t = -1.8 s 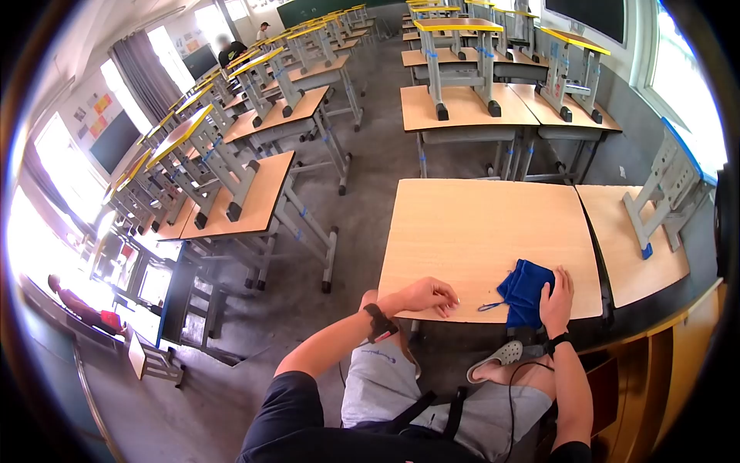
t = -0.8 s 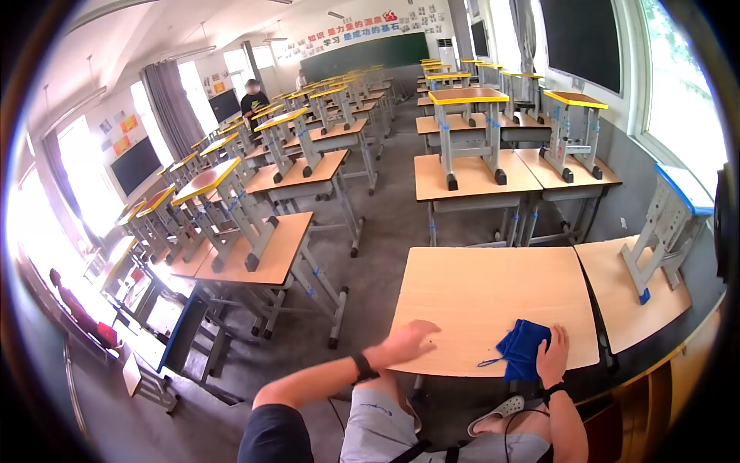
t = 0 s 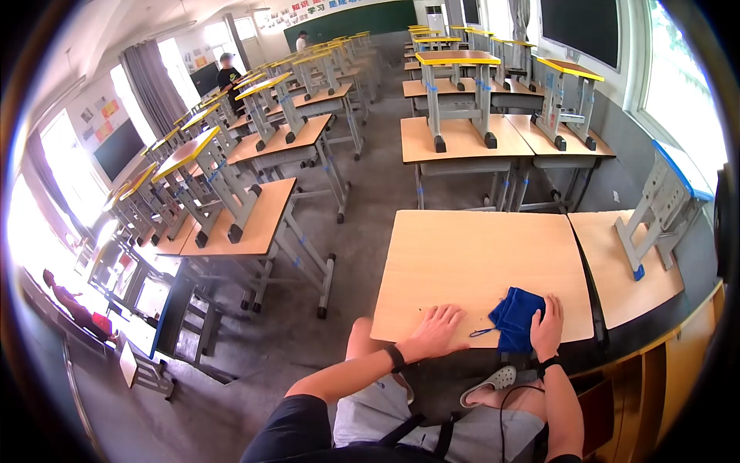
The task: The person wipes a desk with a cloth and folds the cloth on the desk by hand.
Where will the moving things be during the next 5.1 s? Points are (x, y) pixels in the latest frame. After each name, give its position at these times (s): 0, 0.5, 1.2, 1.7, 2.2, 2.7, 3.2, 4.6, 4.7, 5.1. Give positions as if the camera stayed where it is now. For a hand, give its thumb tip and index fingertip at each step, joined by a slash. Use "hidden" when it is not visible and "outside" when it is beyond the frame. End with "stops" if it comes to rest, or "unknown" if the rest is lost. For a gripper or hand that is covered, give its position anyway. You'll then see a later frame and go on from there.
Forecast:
blue cloth: (516, 318) (516, 319) (399, 319) (452, 321) (558, 312) (564, 309) (436, 322) (483, 285) (508, 287) (556, 285)
left hand: (466, 344)/(464, 311) (490, 341)/(498, 302) (406, 366)/(401, 316) (468, 369)/(453, 320) (559, 358)/(560, 308) (556, 356)/(563, 307) (433, 362)/(429, 316) (493, 319)/(479, 276) (517, 320)/(505, 277) (553, 321)/(554, 281)
right hand: (540, 312)/(548, 298) (536, 308)/(546, 293) (415, 320)/(432, 298) (463, 324)/(475, 299) (565, 317)/(575, 298) (567, 316)/(583, 298) (438, 327)/(457, 303) (486, 285)/(498, 264) (511, 287)/(524, 267) (557, 287)/(570, 270)

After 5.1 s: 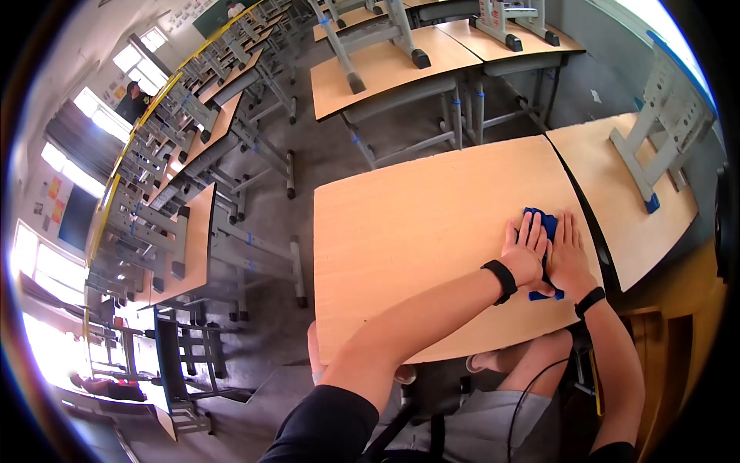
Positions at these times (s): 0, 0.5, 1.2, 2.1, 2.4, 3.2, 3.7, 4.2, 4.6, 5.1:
blue cloth: (547, 241) (513, 201) (345, 242) (483, 170) (539, 176) (534, 287) (417, 323) (397, 322) (404, 328) (396, 332)
left hand: (550, 297)/(543, 235) (516, 241)/(505, 183) (358, 270)/(331, 225) (504, 205)/(473, 157) unknown
right hand: (550, 242)/(563, 215) (519, 196)/(533, 172) (347, 231)/(352, 200) (483, 165)/(487, 144) (541, 166)/(546, 146) (543, 273)/(561, 244) (436, 312)/(449, 279) (411, 338)/(414, 307) (418, 343)/(419, 312) (412, 355)/(405, 334)

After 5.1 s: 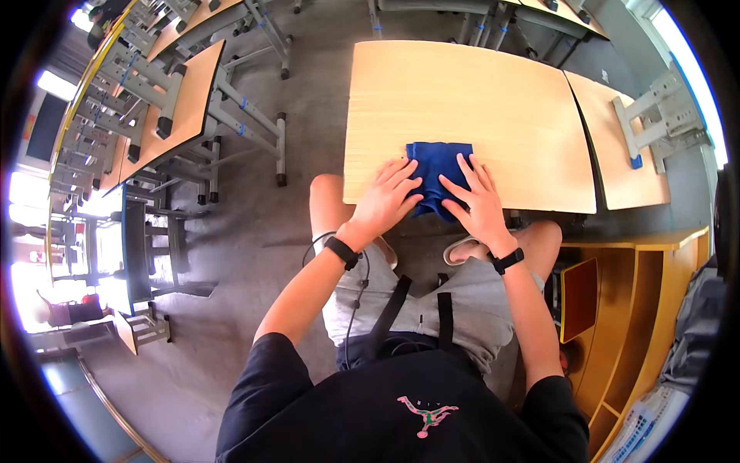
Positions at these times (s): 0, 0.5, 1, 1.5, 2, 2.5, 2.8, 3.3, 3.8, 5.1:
blue cloth: (436, 176) (443, 177) (445, 178) (445, 178) (436, 184) (441, 183) (446, 189) (443, 179) (427, 168) (414, 142)
left hand: (421, 198)/(422, 180) (426, 203)/(421, 186) (424, 199)/(418, 190) (422, 197)/(416, 192) (429, 201)/(426, 177) (425, 158)/(411, 129) (421, 152)/(417, 152) (412, 149)/(409, 147) (407, 143)/(404, 123) (444, 171)/(434, 135)
right hand: (447, 204)/(444, 180) (459, 192)/(458, 185) (459, 197)/(460, 191) (460, 201)/(463, 198) (465, 190)/(462, 197) (470, 153)/(474, 154) (463, 154)/(462, 149) (470, 150)/(463, 137) (451, 129)/(446, 113) (427, 118)/(430, 73)

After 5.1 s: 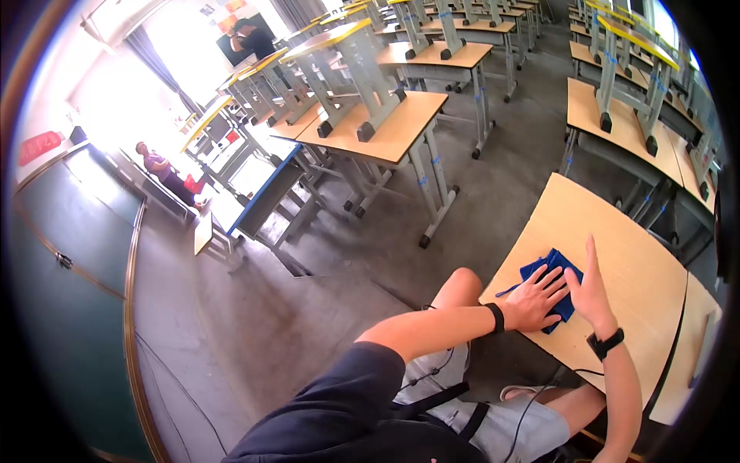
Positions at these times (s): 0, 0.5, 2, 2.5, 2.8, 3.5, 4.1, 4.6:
blue cloth: (550, 284) (559, 263) (624, 238) (651, 319) (613, 349) (507, 289) (612, 365) (645, 312)
left hand: (557, 320)/(567, 286) (564, 301)/(582, 266) (634, 274)/(645, 242) (642, 361)/(665, 335) (598, 382)/(624, 364) (502, 333)/(529, 302) (574, 365)/(588, 349) (522, 303)/(535, 268)
right hand: (571, 270)/(593, 233) (555, 280)/(581, 256) (627, 261)/(631, 244) (648, 347)/(654, 330) (603, 369)/(629, 360) (502, 320)/(535, 298) (611, 370)/(637, 370) (646, 308)/(668, 303)

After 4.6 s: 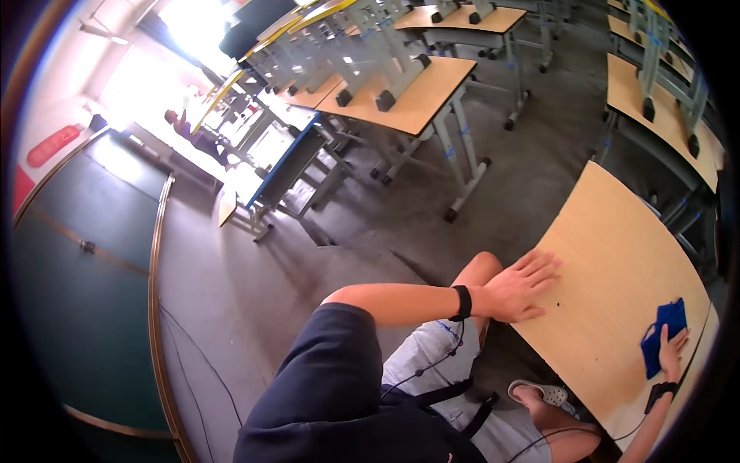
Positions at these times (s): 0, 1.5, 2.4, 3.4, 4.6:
blue cloth: (664, 333) (625, 417) (653, 364) (554, 318) (521, 280)
left hand: (540, 311)/(560, 276) (541, 310)/(556, 281) (540, 315)/(557, 285) (544, 373)/(573, 339) (505, 338)/(535, 297)
right hand: (665, 330)/(686, 329) (614, 427)/(636, 428) (652, 356)/(676, 361) (537, 344)/(567, 316) (513, 312)/(536, 282)

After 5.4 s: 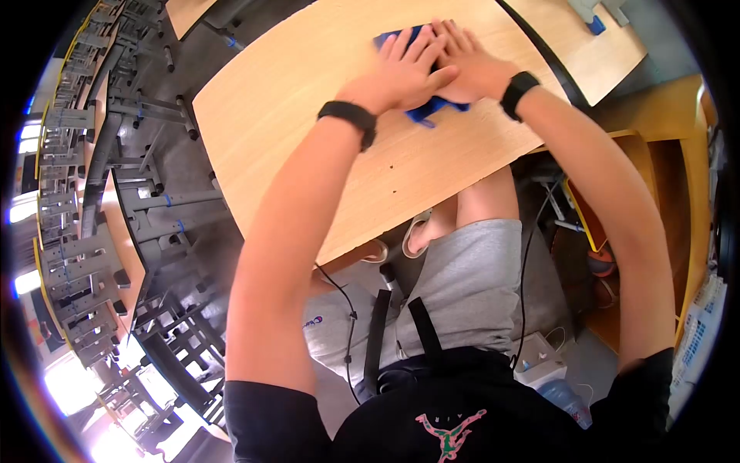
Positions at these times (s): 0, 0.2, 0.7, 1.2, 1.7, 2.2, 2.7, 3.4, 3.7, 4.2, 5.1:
blue cloth: (421, 72) (353, 113) (303, 210) (396, 109) (394, 114) (353, 192) (311, 173) (249, 80) (248, 137) (320, 222) (338, 53)
left hand: (451, 79)/(435, 38) (374, 120)/(355, 71) (337, 271)/(297, 205) (394, 133)/(389, 70) (413, 142)/(390, 87) (366, 252)/(345, 189) (310, 195)/(297, 145) (262, 74)/(235, 54) (262, 142)/(226, 114) (368, 257)/(303, 219) (369, 44)/(327, 29)
right hand: (424, 82)/(426, 32) (352, 124)/(356, 63) (313, 254)/(304, 201) (393, 126)/(413, 66) (397, 150)/(406, 85) (355, 235)/(354, 177) (308, 194)/(310, 128) (254, 87)/(240, 47) (254, 147)/(233, 105) (346, 251)/(311, 213) (360, 66)/(337, 21)

